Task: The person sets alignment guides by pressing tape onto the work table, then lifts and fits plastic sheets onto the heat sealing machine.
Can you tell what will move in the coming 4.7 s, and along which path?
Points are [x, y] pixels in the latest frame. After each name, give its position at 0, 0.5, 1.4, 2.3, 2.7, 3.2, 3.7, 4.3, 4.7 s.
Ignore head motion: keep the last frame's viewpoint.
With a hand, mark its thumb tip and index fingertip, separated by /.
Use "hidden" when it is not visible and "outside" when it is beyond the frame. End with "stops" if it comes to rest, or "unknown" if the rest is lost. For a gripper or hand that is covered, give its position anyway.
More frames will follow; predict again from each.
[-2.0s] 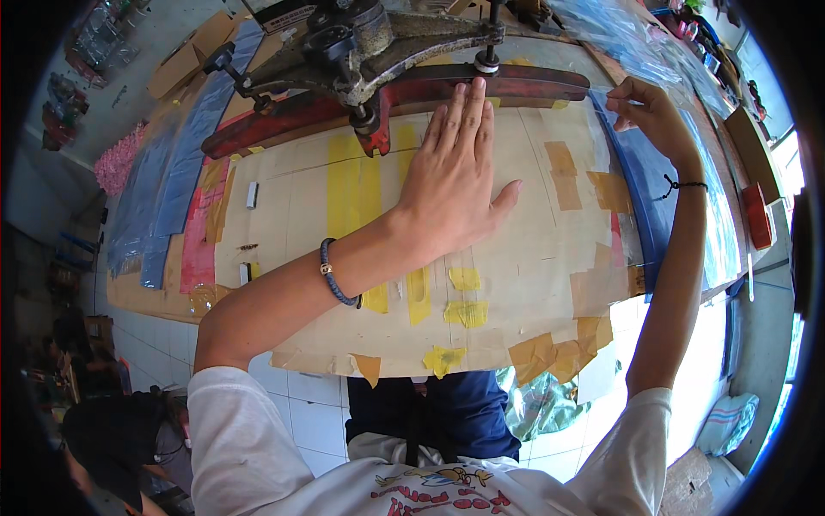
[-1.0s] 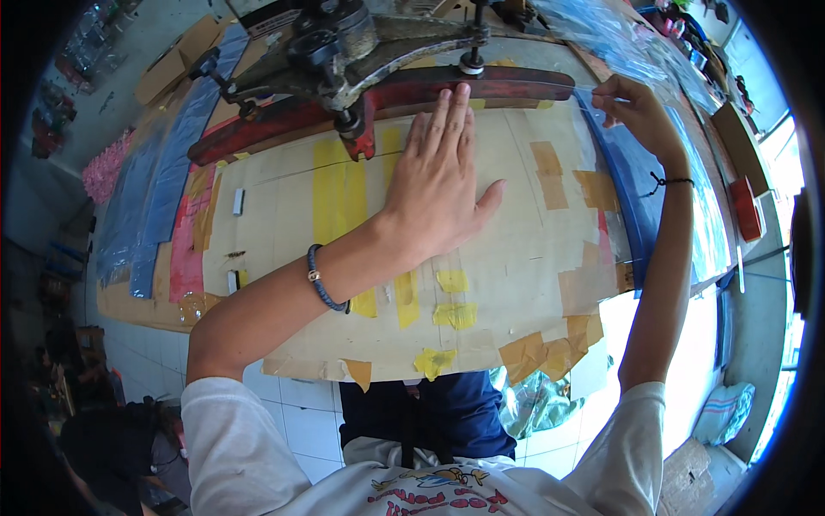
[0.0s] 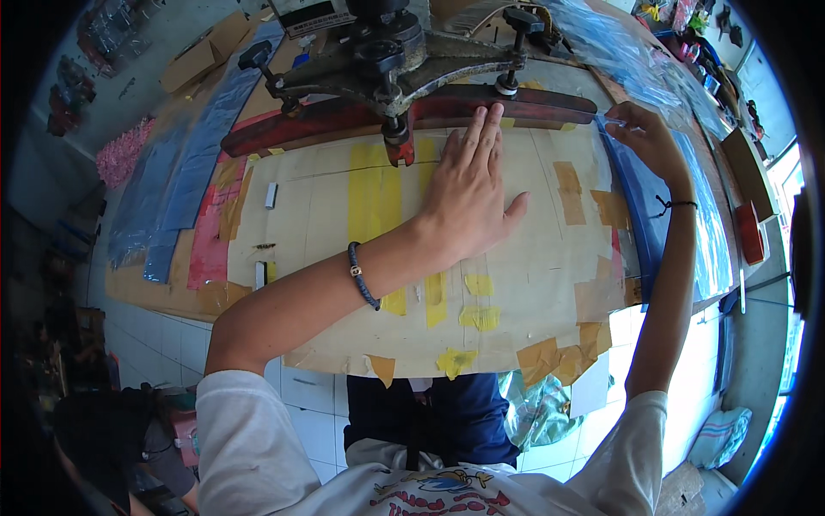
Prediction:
left hand: [522, 194]/[493, 126] [526, 194]/[494, 127] [528, 195]/[498, 131] [526, 196]/[500, 132] [526, 196]/[499, 134] [523, 196]/[499, 129] [517, 195]/[494, 129] [516, 195]/[493, 136] [520, 210]/[505, 156]
right hand: [609, 127]/[609, 119] [608, 122]/[608, 116] [593, 126]/[592, 100] [592, 122]/[590, 100] [592, 123]/[591, 100] [591, 118]/[588, 99] [588, 115]/[585, 100] stops

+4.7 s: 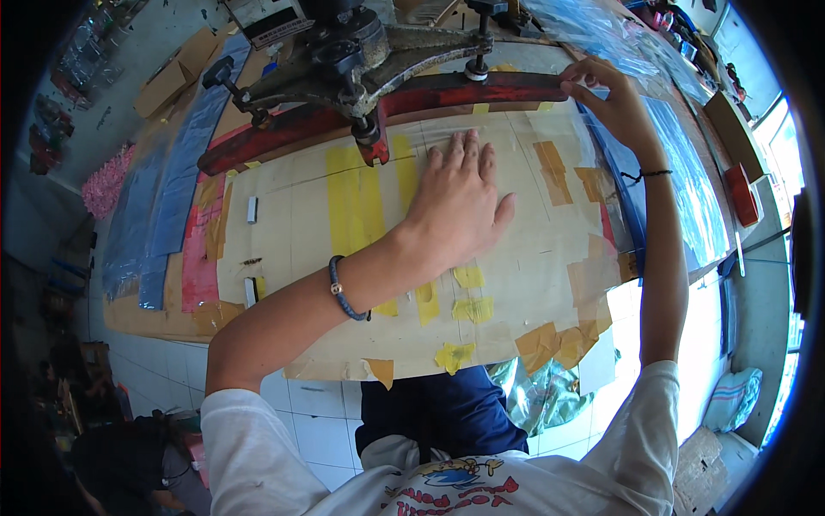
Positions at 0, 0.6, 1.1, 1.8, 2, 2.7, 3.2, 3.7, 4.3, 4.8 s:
clear plastic sheet: [492, 237] [498, 242] [498, 242] [503, 244] [499, 244] [497, 241] [494, 238] [500, 233] [507, 231] [519, 230]
left hand: [502, 196]/[481, 142] [515, 202]/[497, 151] [516, 203]/[499, 152] [519, 201]/[503, 151] [518, 202]/[501, 152] [515, 202]/[501, 152] [513, 201]/[501, 151] [515, 201]/[511, 143] [517, 196]/[508, 148] [506, 195]/[499, 175]
right hand: [563, 86]/[562, 76] [520, 91]/[518, 68] [543, 85]/[540, 63] [569, 97]/[567, 70] [567, 98]/[565, 73] [555, 84]/[558, 70] [554, 90]/[561, 80] [566, 148]/[562, 135] [576, 144]/[576, 142] [572, 146]/[574, 144]

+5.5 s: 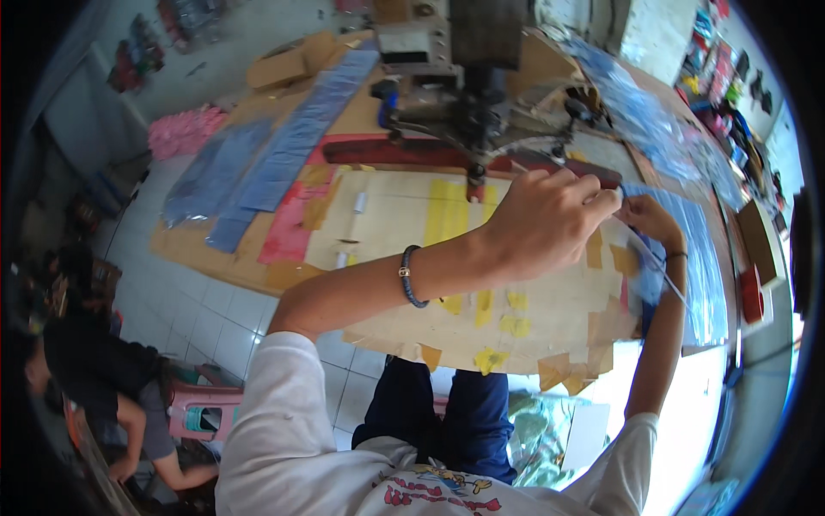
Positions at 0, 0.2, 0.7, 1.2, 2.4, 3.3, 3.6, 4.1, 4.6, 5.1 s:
clear plastic sheet: [606, 258] [584, 237] [215, 169] [198, 167] [221, 167] [216, 176] stops
left hand: [588, 214]/[596, 207] [498, 158]/[500, 157] [145, 92]/[145, 88] [151, 146]/[147, 142] [228, 211]/[222, 210] [504, 415]/[506, 411] [513, 419]/[517, 415] [520, 421]/[524, 416] [512, 420]/[515, 413] [523, 420]/[525, 409]
right hand: [609, 213]/[626, 225] [607, 208]/[623, 221] [611, 204]/[621, 216] [615, 207]/[623, 216] [608, 210]/[606, 212] [608, 203]/[613, 183] [619, 192]/[622, 170] [618, 192]/[621, 177] [616, 190]/[617, 177] [612, 190]/[615, 173]

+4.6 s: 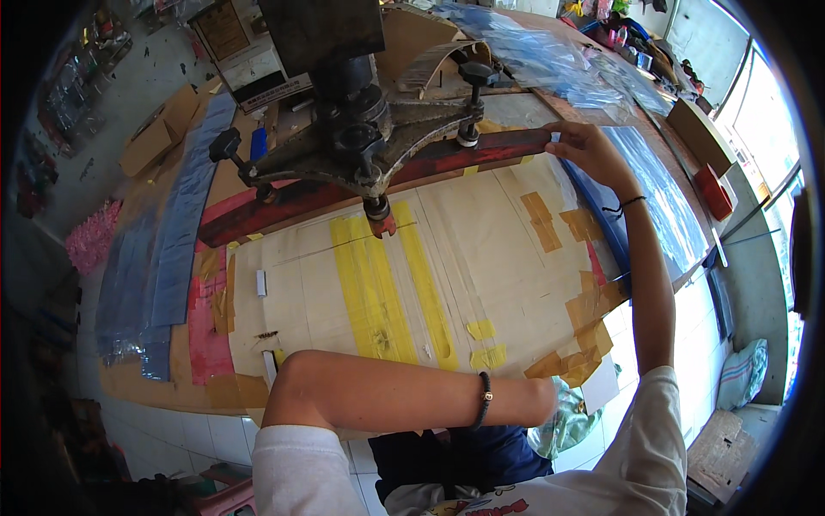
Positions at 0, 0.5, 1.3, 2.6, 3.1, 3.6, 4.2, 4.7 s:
left hand: [523, 413]/[523, 405] [535, 410]/[532, 400] [535, 416]/[535, 406] [519, 411]/[524, 405] [527, 410]/[535, 400] [531, 405]/[540, 390] [523, 404]/[528, 400] [525, 405]/[532, 401]
right hand: [548, 147]/[544, 131] [544, 149]/[540, 127] [541, 153]/[541, 131] [555, 148]/[554, 132] [565, 140]/[557, 130] [565, 137]/[562, 130] [575, 127]/[575, 123] [594, 109]/[594, 104]

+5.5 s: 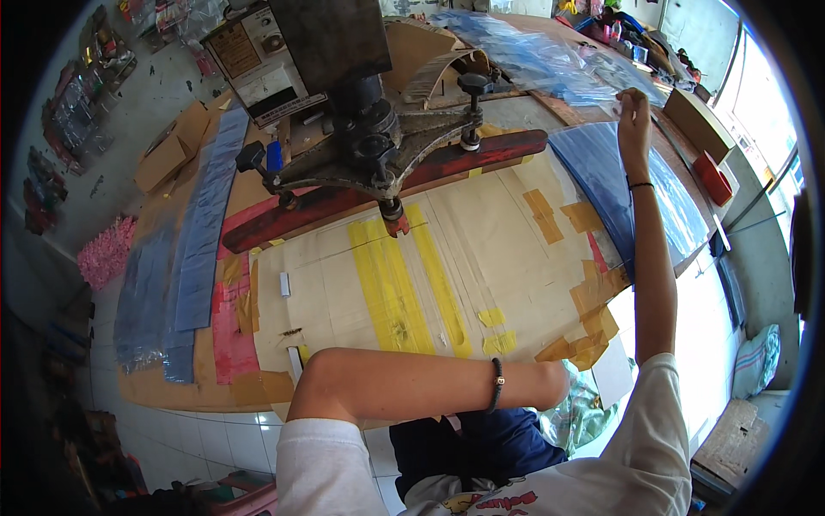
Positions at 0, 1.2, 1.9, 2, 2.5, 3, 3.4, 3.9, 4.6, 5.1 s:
clear plastic sheet: [634, 193] [636, 198] [641, 192] [637, 187] [638, 180] [630, 183] [626, 177] [616, 163] [614, 180] [503, 352]
left hand: [543, 398]/[541, 392] [541, 400]/[541, 394] [539, 398]/[551, 390] [541, 396]/[549, 386] [537, 403]/[544, 393] [529, 403]/[533, 396] [538, 401]/[543, 394] [539, 399]/[542, 392] [557, 393]/[561, 384] [551, 400]/[553, 389]
right hand: [624, 95]/[622, 92] [579, 120]/[574, 116] [651, 107]/[645, 98] [666, 107]/[660, 96] [695, 123]/[692, 106] [646, 111]/[639, 106] [598, 133]/[588, 127] [564, 151]/[552, 148] [565, 246]/[556, 250] [401, 444]/[378, 449]

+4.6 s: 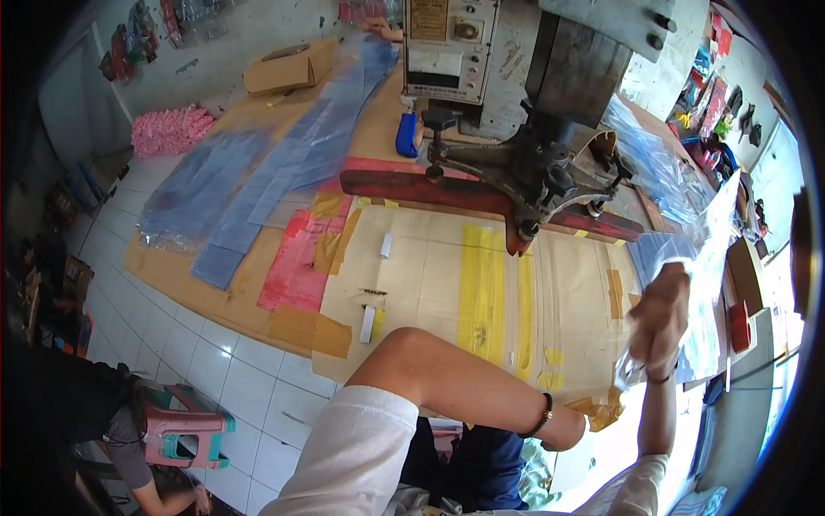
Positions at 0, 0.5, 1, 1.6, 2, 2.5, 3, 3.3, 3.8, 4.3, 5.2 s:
clear plastic sheet: [686, 284] [537, 384] [516, 381] [534, 360] [524, 346] [517, 341] [521, 344] [522, 343] [518, 343] [520, 342] [505, 333]
long bluish plastic strip: [333, 123] [333, 123] [333, 123] [333, 123] [348, 118] [333, 134] [306, 141] [309, 136] stops
left hand: [541, 450]/[546, 444] [535, 454]/[539, 446] [533, 454]/[537, 443] [526, 488]/[521, 467] [362, 153]/[366, 146] [370, 170]/[369, 156] [329, 157]/[307, 138] [331, 163]/[304, 141] [333, 149]/[330, 131] [388, 159]/[397, 143] [392, 145]/[393, 125]
right hand: [637, 318]/[631, 318] [435, 436]/[414, 433] [448, 325]/[436, 325] [466, 324]/[454, 323] [448, 328]/[437, 328] [456, 330]/[444, 329] [454, 330]/[443, 329] [451, 334]/[441, 329] [447, 335]/[439, 331] [448, 333]/[439, 331] [455, 335]/[445, 330]

